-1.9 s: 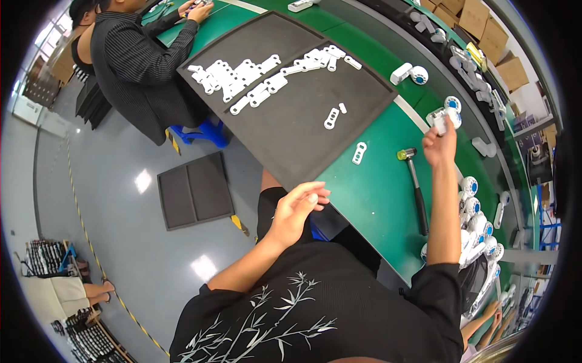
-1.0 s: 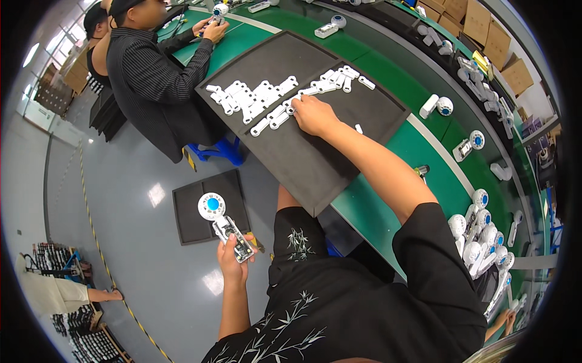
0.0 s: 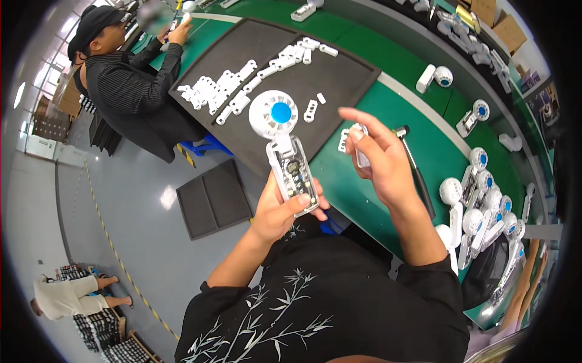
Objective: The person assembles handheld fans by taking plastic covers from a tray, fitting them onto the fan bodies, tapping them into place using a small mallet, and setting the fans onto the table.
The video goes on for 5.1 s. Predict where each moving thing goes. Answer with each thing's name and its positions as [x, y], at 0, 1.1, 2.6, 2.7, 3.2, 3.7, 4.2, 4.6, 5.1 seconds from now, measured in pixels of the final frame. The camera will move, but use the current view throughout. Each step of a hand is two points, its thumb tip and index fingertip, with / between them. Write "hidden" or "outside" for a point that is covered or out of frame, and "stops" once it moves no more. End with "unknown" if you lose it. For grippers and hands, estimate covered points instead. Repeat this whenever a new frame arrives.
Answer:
mallet with yellow and black head: [416, 172] [403, 147] [340, 180] [338, 170] [435, 186] stops
white handheld fan: [286, 152] [296, 140] [319, 144] [317, 144] [320, 159] [489, 107] stops
white handheld fan: [454, 207] [454, 207] [454, 207] [454, 207] [454, 207] [454, 207] [453, 199] [458, 165] [268, 178]
white plastic cover: [361, 147] [301, 173] [316, 173] [315, 173] [317, 180] hidden hidden hidden hidden
left hand: [307, 198]/[304, 167] [312, 191]/[306, 156] [323, 193]/[319, 160] [325, 193]/[321, 159] [306, 160]/[326, 156] [309, 169]/[332, 162] [307, 176]/[332, 172] [329, 191]/[337, 172] [281, 202]/[279, 179]
right hand: [352, 137]/[341, 119] [394, 145]/[403, 131] [379, 225]/[376, 234] [379, 229]/[375, 237] [371, 180]/[374, 168] [436, 105]/[426, 107] [443, 188]/[457, 171] [441, 156]/[457, 130] [281, 97]/[283, 90]

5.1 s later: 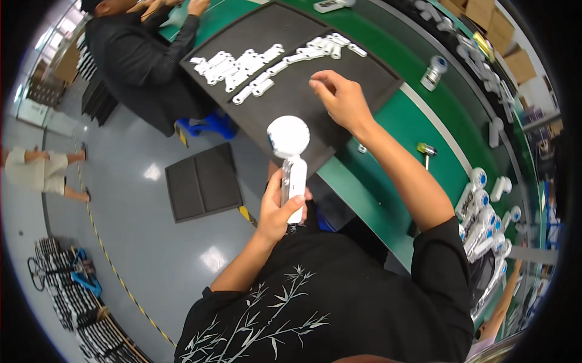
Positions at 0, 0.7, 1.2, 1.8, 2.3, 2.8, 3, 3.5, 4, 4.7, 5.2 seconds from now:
mallet with yellow and black head: [426, 160] [426, 160] [426, 160] [426, 160] [430, 163] [421, 212] [445, 211] [407, 195] [429, 192] [406, 193] [393, 194]
white handheld fan: [291, 168] [232, 170] [314, 135] [343, 135] [333, 138] [325, 135] [322, 139] [323, 150] [327, 170] [351, 190] [412, 160]
white plastic cover: hidden [282, 101] [379, 159] [345, 164] [329, 164] [327, 163] [323, 164] [318, 174] [327, 198] [336, 215] hidden
left hand: [300, 195]/[296, 170] [249, 191]/[239, 169] [332, 190]/[308, 138] [353, 185]/[324, 136] [340, 179]/[332, 146] [335, 183]/[328, 147] [332, 185]/[326, 154] [330, 193]/[325, 161] [320, 181]/[345, 168] [340, 200]/[355, 211] [338, 193]/[357, 182]
right hand: [312, 87]/[312, 79] [281, 102]/[284, 94] [379, 145]/[366, 124] [342, 176]/[357, 154] [426, 164]/[436, 167] [428, 220]/[403, 227] [402, 212]/[387, 229] [386, 199]/[381, 225] [436, 189]/[419, 200] [353, 174]/[367, 134] [416, 153]/[405, 158]

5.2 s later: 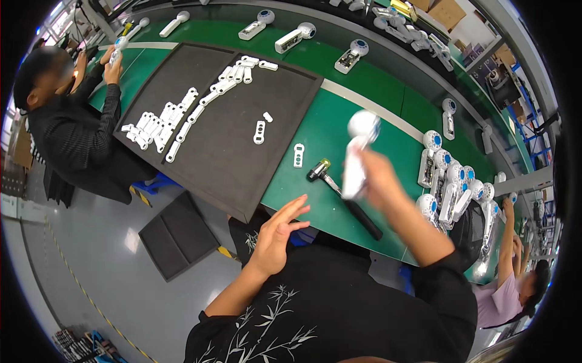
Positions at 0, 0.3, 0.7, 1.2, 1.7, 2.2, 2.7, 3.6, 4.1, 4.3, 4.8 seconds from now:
white handheld fan: [358, 152] [408, 81] [469, 135] stops
white handheld fan: [351, 56] [351, 56] [356, 50] [343, 42] [411, 120] [412, 139] stops
white handheld fan: [295, 37] [295, 37] [295, 37] [348, 34] [407, 110] [205, 218] [195, 256] [229, 173] [240, 172] [226, 179] [234, 167]
white plastic cover: hidden hidden hidden hidden hidden hidden [248, 74] [277, 199] [262, 201] [246, 204] [249, 189]
left hand: [282, 221]/[302, 199] [257, 220]/[280, 207] [235, 235]/[250, 227] [222, 243]/[234, 232] [236, 237]/[245, 225] [218, 220]/[218, 201] [198, 260]/[194, 250] [283, 219]/[244, 179] [279, 210]/[252, 183] [265, 211]/[240, 185] [266, 200]/[244, 172]
right hand: [357, 147]/[349, 154] [392, 92]/[405, 93] [336, 62]/[348, 59] [310, 51]/[333, 49] [392, 135]/[405, 130] [242, 142]/[245, 128] [246, 82]/[252, 71] [276, 200]/[270, 176] [283, 198]/[284, 178] [337, 176]/[344, 164] [340, 222]/[336, 216]

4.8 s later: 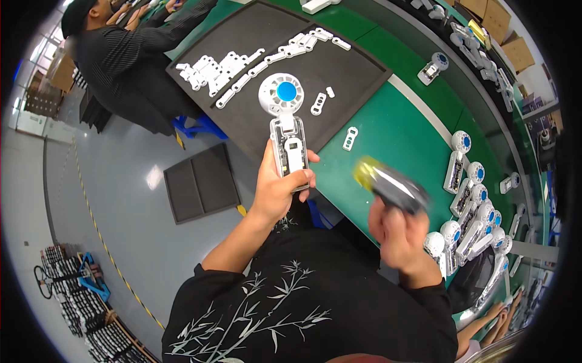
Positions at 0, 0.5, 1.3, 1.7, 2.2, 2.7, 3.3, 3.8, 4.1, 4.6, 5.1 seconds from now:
mallet with yellow and black head: [393, 195] [329, 175] [413, 177] [404, 190] [405, 183] [350, 172] [438, 265] [401, 230] [376, 175] [403, 180] [403, 180]
white handheld fan: [286, 130] [301, 124] [295, 156] [325, 174] [310, 158] [323, 173] [308, 165] [309, 160] [294, 153] [325, 171] [505, 153]
white plastic cover: [295, 155] [305, 149] [294, 180] [307, 194] [303, 172] [315, 188] [311, 184] [306, 182] [296, 169] [319, 192] hidden
left hand: [308, 171]/[295, 138] [314, 177]/[303, 135] [286, 159]/[320, 158] [305, 175]/[319, 173] [311, 184]/[312, 157] [320, 205]/[323, 172] [319, 207]/[317, 170] [313, 201]/[310, 158] [305, 184]/[299, 150] [316, 170]/[333, 167] [280, 174]/[298, 164]
right hand: [374, 215]/[370, 208] [333, 192]/[334, 197] [407, 186]/[415, 174] [309, 209]/[317, 191] [400, 169]/[410, 164] [361, 165]/[361, 154] [366, 229]/[373, 235] [358, 223]/[353, 228] [370, 193]/[367, 205] [321, 198]/[318, 194] [442, 89]/[436, 97]

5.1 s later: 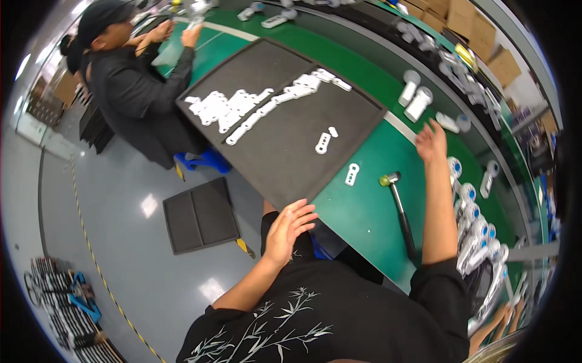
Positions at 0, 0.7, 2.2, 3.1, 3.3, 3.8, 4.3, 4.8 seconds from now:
white handheld fan: [418, 103] [430, 98] [341, 198] [211, 232] [212, 224] [292, 191] [349, 187] [342, 192]
white plastic cover: hidden hidden hidden [247, 122] [252, 129] [351, 196] [360, 204] [324, 214]
left hand: [286, 210]/[302, 200] [271, 222]/[286, 214] [246, 264]/[247, 226] [227, 249]/[219, 232] [234, 240]/[224, 221] [310, 226]/[295, 196] [350, 227]/[334, 192] [336, 226]/[329, 200]
right hand: [430, 117]/[425, 125] [399, 104]/[414, 90] [295, 233]/[297, 209] [250, 131]/[251, 124] [252, 142]/[252, 133] [345, 186]/[332, 182] [367, 204]/[367, 185] [382, 200]/[393, 190]

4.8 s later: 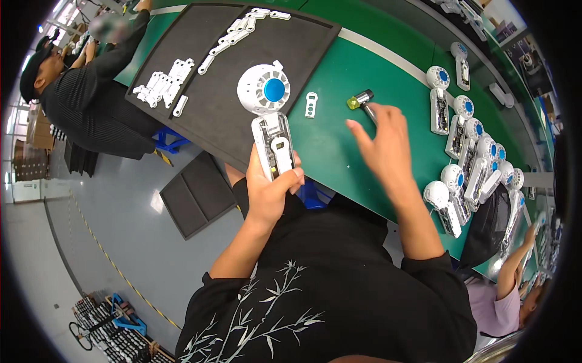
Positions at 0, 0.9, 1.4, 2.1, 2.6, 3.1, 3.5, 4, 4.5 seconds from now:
mallet with yellow and black head: [368, 111] [393, 175] [375, 153] stops
white handheld fan: [270, 123] [252, 128] [248, 142] [389, 28] [412, 35] stops
white handheld fan: outside outside outside outside [364, 3] outside [170, 212] [213, 211] [209, 210]
white plastic cover: [282, 155] [264, 149] [262, 160] hidden hidden hidden hidden hidden hidden
left hand: [298, 167]/[285, 138] [282, 163]/[274, 138] [255, 147]/[277, 137] [233, 167]/[266, 147] [214, 201]/[235, 183] [223, 187]/[238, 168] [156, 219]/[164, 205] [216, 216]/[208, 208] [214, 220]/[206, 207]
right hand: [355, 127]/[368, 113] [303, 165]/[312, 179] [353, 142]/[365, 130] [376, 32]/[365, 41] [350, 5]/[364, 13] outside/[319, 16] [237, 142]/[239, 136] [235, 82]/[229, 79] [195, 108]/[193, 101]

